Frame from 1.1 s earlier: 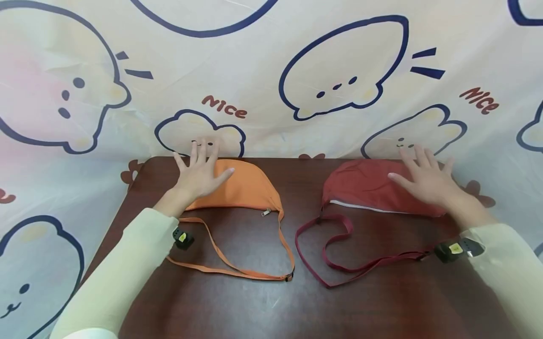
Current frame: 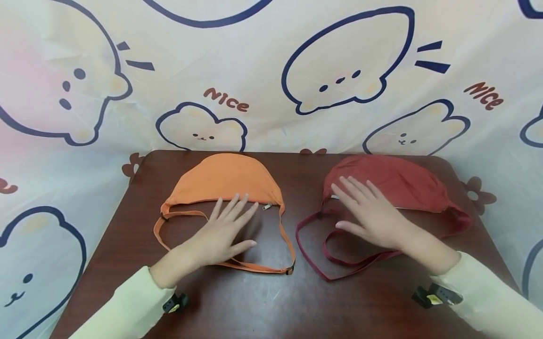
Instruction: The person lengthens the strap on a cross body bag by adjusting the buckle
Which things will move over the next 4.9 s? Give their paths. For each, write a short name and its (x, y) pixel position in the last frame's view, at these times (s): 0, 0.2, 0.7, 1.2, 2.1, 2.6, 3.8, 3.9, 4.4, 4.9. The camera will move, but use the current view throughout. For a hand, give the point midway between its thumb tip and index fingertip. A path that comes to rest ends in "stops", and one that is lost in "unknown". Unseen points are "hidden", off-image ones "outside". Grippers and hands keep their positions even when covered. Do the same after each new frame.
left hand: (251, 223) (255, 232) (262, 248) (260, 263) (260, 268) (256, 259) (253, 238) (255, 236) (258, 231) (255, 226)
right hand: (329, 207) (316, 218) (295, 242) (287, 256) (288, 265) (284, 262) (272, 237) (272, 234) (272, 225) (272, 224)

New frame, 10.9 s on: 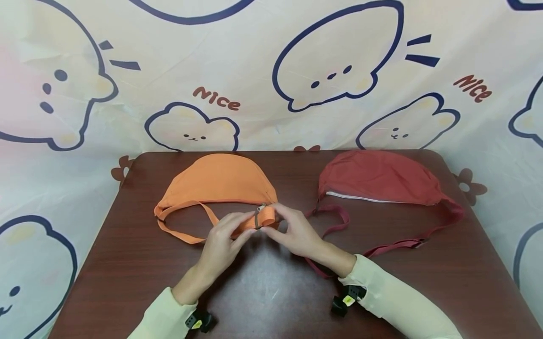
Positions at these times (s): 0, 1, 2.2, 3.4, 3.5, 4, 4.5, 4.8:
left hand: (250, 222) (248, 224) (245, 224) (232, 223) (231, 223) (232, 222) (230, 222) (223, 222)
right hand: (255, 222) (250, 220) (252, 220) (265, 218) (266, 217) (251, 218) (249, 218) (253, 217)

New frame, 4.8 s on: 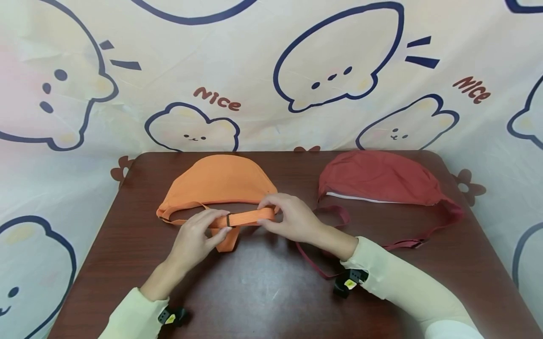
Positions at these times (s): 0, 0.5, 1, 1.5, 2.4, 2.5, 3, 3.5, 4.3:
right hand: (254, 218) (249, 214) (236, 211) (238, 221) (250, 217) (252, 215) (257, 214) (265, 212) (262, 214)

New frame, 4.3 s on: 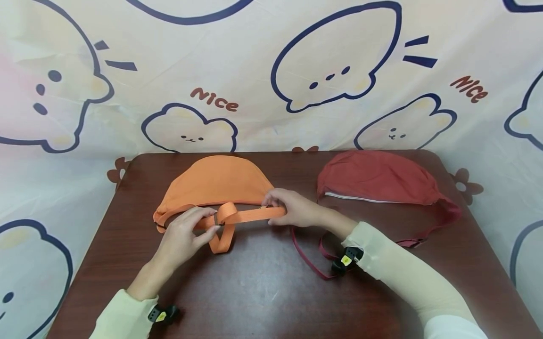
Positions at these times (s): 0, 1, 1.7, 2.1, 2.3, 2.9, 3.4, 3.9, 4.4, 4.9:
left hand: (212, 222) (205, 221) (197, 220) (193, 221) (194, 220) (196, 220) (201, 218) (203, 218) stops
right hand: (261, 215) (278, 203) (292, 194) (296, 193) (296, 193) (287, 202) (272, 226) (268, 229) (238, 219) (214, 213)

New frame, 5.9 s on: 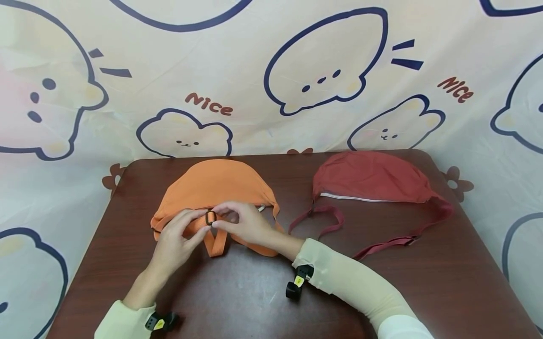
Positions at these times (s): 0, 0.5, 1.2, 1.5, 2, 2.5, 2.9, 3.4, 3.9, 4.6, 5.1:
left hand: (203, 221) (183, 224) (187, 222) (187, 221) (192, 220) (194, 221) (196, 221) (195, 220) (184, 226) (188, 225) (189, 223)
right hand: (207, 218) (207, 216) (207, 215) (208, 214) (207, 216) (206, 215) (203, 216) (200, 218) (202, 215) (198, 218) (194, 221)

